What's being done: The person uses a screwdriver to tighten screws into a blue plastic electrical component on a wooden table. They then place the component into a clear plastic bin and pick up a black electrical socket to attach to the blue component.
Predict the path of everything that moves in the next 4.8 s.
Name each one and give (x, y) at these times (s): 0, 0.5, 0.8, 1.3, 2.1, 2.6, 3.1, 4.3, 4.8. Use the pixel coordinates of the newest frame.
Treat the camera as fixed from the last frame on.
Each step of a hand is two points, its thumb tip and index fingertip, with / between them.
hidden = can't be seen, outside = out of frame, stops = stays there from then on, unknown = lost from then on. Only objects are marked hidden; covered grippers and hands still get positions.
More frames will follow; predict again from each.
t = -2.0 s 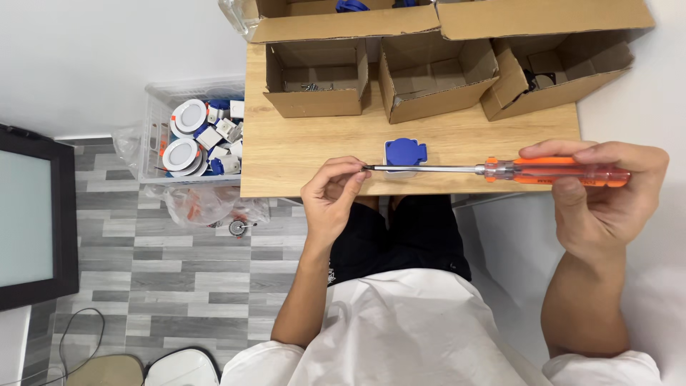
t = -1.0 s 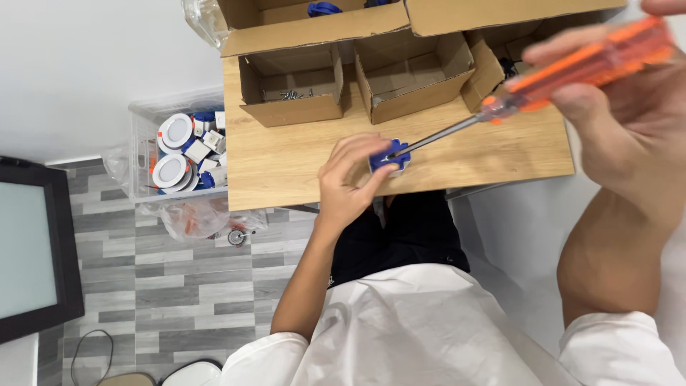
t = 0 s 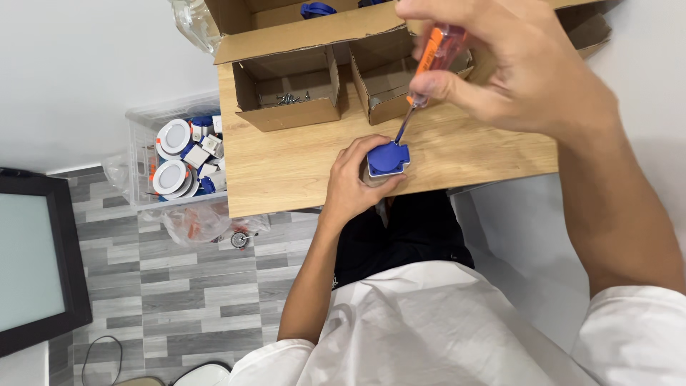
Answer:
orange-handled screwdriver: (419, 94) (415, 83) (411, 88) (413, 83) (410, 84) (409, 100) (414, 89) (444, 89) (354, 66)
blue-lidded socket with white base: (387, 159) (387, 159) (387, 159) (388, 159) (388, 159) (388, 157) (388, 160) (396, 172) (394, 160)
left hand: (406, 182)/(390, 147) (406, 182)/(390, 147) (407, 183)/(390, 147) (408, 183)/(391, 147) (408, 183)/(391, 147) (408, 184)/(391, 144) (411, 186)/(394, 146) (409, 188)/(401, 155) (402, 166)/(397, 144)
right hand: (413, 85)/(407, 17) (394, 98)/(412, 30) (394, 102)/(390, 38) (394, 99)/(407, 30) (392, 96)/(394, 25) (422, 104)/(383, 40) (373, 105)/(407, 39) (484, 97)/(497, 68) (380, 86)/(398, 58)

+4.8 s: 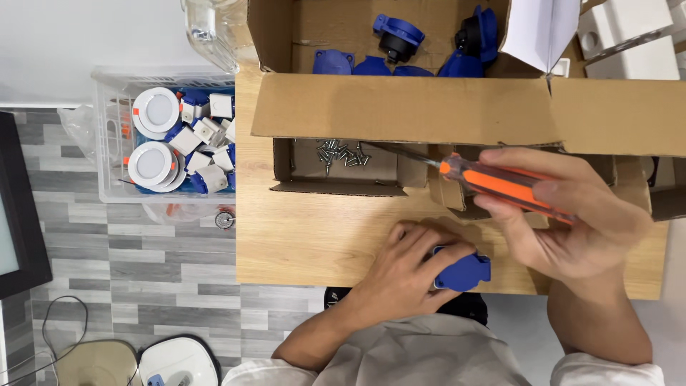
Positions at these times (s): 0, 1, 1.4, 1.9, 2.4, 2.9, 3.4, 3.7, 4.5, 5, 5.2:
orange-handled screwdriver: (454, 167) (627, 341) outside (573, 352) (565, 348) (570, 354) (647, 377) outside outside outside outside
small metal screw: hidden (428, 272) (409, 335) (401, 307) (399, 304) (406, 314) (440, 345) outside outside outside hidden
left hand: (472, 283)/(472, 255) (436, 307)/(421, 273) (410, 319)/(403, 301) (397, 316)/(393, 312) (399, 315)/(392, 313) (408, 324)/(401, 322) (448, 360)/(447, 349) (463, 310)/(463, 275) (452, 296)/(452, 259) (464, 308)/(455, 259) (464, 316)/(453, 254)
right hand: (486, 207)/(537, 197) (663, 374)/outside outside outside (607, 381)/outside (613, 384)/outside outside outside outside (572, 363)/outside (548, 378)/outside

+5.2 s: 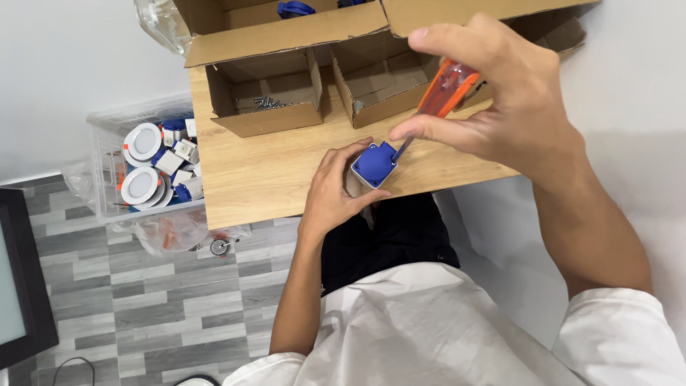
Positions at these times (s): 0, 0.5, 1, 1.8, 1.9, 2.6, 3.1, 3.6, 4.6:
orange-handled screwdriver: (428, 113) (422, 115) (419, 119) (419, 124) (422, 127) (417, 130) (422, 111) (421, 115) (415, 127)
right hand: (390, 141)/(422, 51) (415, 125)/(427, 45) (412, 126)/(412, 56) (421, 123)/(411, 60) (441, 128)/(418, 58) (434, 121)/(404, 66) (393, 117)/(418, 56) (395, 123)/(413, 61) (415, 135)/(394, 72)

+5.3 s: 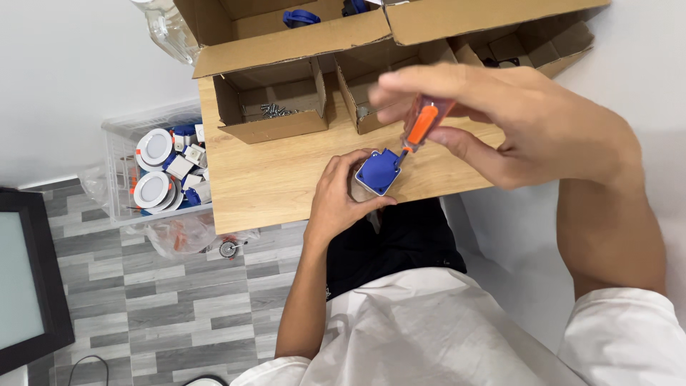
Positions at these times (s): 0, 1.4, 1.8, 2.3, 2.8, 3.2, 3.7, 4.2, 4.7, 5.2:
orange-handled screwdriver: (413, 140) (404, 100) (301, 98) (323, 83) (446, 178) (458, 206) (463, 206) (468, 206) (501, 194) (506, 146)
blue-lidded socket with white base: (378, 172) (371, 162) (368, 159) (369, 156) (371, 162) stops
small metal screw: hidden hidden hidden (229, 90) (321, 175) (337, 200) (339, 207) (348, 212) (374, 218) (399, 186)
left hand: (397, 208)/(372, 159) (395, 174)/(353, 157) (385, 164)/(353, 149) (398, 189)/(354, 149) (306, 206)/(313, 183) (341, 214)/(338, 205) (345, 216)/(336, 213) (351, 222)/(345, 218) (376, 225)/(375, 224) (380, 193)/(387, 147)
right hand: (437, 134)/(391, 88) (452, 106)/(439, 76) (335, 118)/(337, 102) (356, 95)/(375, 68) (493, 194)/(516, 177) (502, 225)/(524, 211) (506, 222)/(528, 206) (515, 219)/(535, 201) (558, 204)/(596, 153) (576, 131)/(646, 65)

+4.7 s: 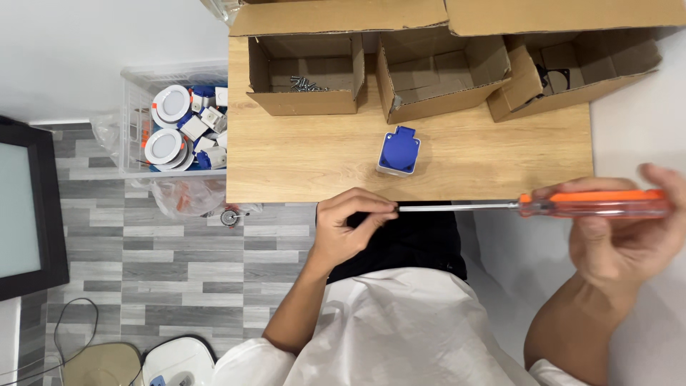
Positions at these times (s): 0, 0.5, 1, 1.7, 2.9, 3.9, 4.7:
orange-handled screwdriver: (533, 205) (557, 154) (508, 120) (483, 112) (474, 124) (466, 116) (470, 120)
small metal screw: (394, 208) (430, 180) (432, 161) (434, 160) hidden hidden hidden
left hand: (395, 216)/(394, 215) (403, 184)/(420, 137) (418, 183)/(415, 143) (412, 188)/(415, 145) stops
right hand: (593, 224)/(648, 177) (640, 149)/outside (557, 108)/(614, 43) (438, 125)/(504, 44) (425, 149)/(491, 53) (417, 119)/(472, 52) (440, 117)/(467, 59)

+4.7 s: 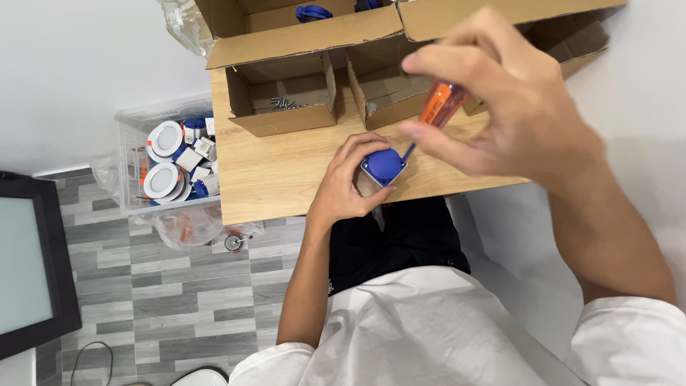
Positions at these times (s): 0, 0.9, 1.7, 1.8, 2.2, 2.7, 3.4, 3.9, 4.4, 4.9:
orange-handled screwdriver: (427, 122) (424, 132) (425, 136) (424, 134) (427, 125) (424, 131) (424, 126) (439, 137) (471, 130) (323, 89)
left hand: (398, 193)/(392, 153) (399, 193)/(391, 153) (399, 193)/(392, 153) (399, 193)/(393, 154) (399, 193)/(392, 153) (399, 192)/(392, 153) (399, 193)/(392, 153) (401, 190)/(404, 165) (398, 185)/(403, 161) (398, 186)/(413, 172)
right hand: (400, 123)/(413, 70) (456, 133)/(417, 65) (448, 130)/(411, 81) (449, 132)/(420, 75) (394, 142)/(417, 81) (421, 135)/(414, 79) (428, 136)/(430, 64) (448, 146)/(455, 78) (533, 125)/(516, 105) (355, 103)/(355, 100)

